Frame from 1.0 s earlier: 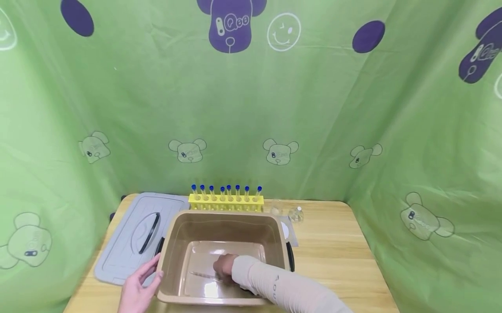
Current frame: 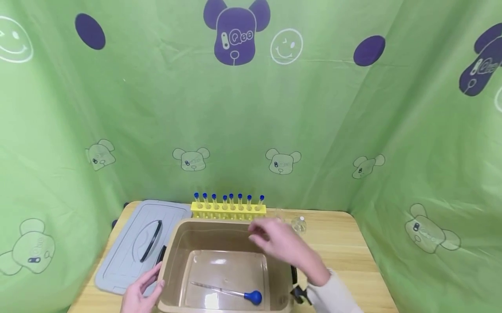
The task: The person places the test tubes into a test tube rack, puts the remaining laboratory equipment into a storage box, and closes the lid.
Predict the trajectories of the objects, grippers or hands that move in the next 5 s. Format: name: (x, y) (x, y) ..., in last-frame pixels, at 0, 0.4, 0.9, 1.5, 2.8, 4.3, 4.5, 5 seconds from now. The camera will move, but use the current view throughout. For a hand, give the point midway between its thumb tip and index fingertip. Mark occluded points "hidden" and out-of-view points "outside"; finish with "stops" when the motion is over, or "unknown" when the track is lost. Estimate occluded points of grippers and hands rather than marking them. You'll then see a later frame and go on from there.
glass alcohol lamp: (299, 225) (299, 225) (299, 225) (297, 223) (264, 213) (198, 260) stops
right hand: (263, 234) (304, 207) (311, 214) (310, 218) (279, 209) (213, 251) (212, 252) (212, 243)

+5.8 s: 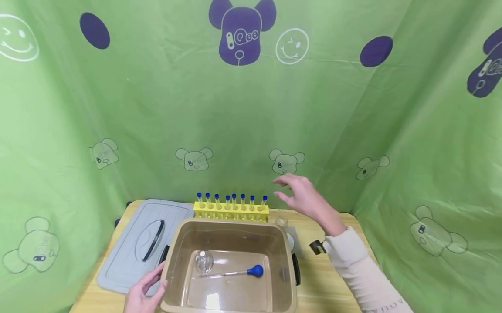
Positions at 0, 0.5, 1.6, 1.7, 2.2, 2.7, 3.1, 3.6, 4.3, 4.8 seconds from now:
small glass beaker: (282, 221) (282, 221) (281, 218) (281, 217) (290, 213) (285, 207) (259, 222) (231, 243) (225, 260) (224, 261)
right hand: (285, 190) (296, 201) (292, 215) (293, 214) (299, 209) (293, 205) (269, 221) (244, 243) (235, 256) (233, 258)

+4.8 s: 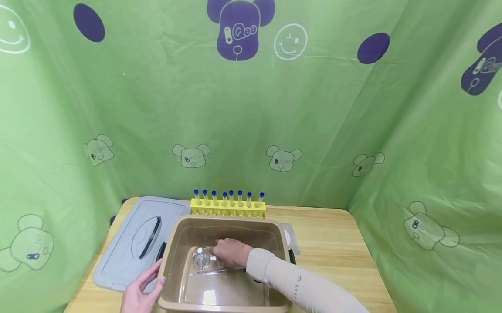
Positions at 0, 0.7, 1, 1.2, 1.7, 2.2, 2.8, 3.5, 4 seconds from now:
wire gauze with white center: (287, 238) (287, 238) (287, 238) (287, 238) (287, 238) (287, 232) (288, 232) (291, 232) (302, 225)
right hand: (230, 255) (252, 230) (286, 206) (299, 205) (303, 232) (299, 233) (300, 236) (307, 230) (319, 219)

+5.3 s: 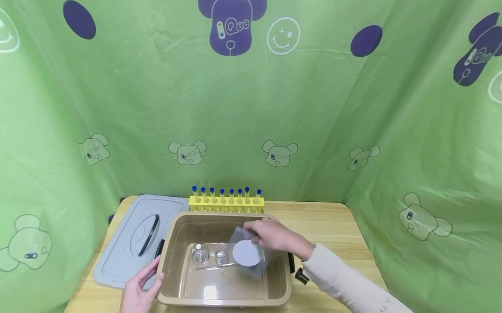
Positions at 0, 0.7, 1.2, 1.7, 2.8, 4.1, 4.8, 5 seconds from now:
wire gauze with white center: (247, 253) (243, 278) stops
gray box lid with black handle: (142, 238) (142, 238) (142, 238) (142, 238) (142, 238) (142, 238) (135, 238) (133, 231)
left hand: (177, 263) (177, 263) (177, 262) (177, 262) (177, 262) (165, 232) (147, 227) (137, 222)
right hand: (264, 238) (255, 260) (258, 258) (258, 253) (228, 221) (294, 241) stops

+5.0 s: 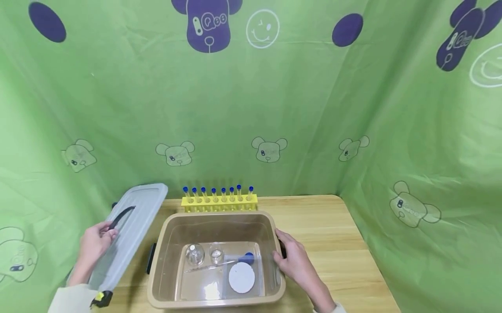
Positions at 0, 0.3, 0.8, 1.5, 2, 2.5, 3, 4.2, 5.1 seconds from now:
gray box lid with black handle: (123, 236) (118, 224) (151, 209) (203, 236) (218, 256) stops
left hand: (128, 226) (119, 214) (153, 197) (207, 224) (226, 244) (227, 244) (225, 240) (169, 250) unknown

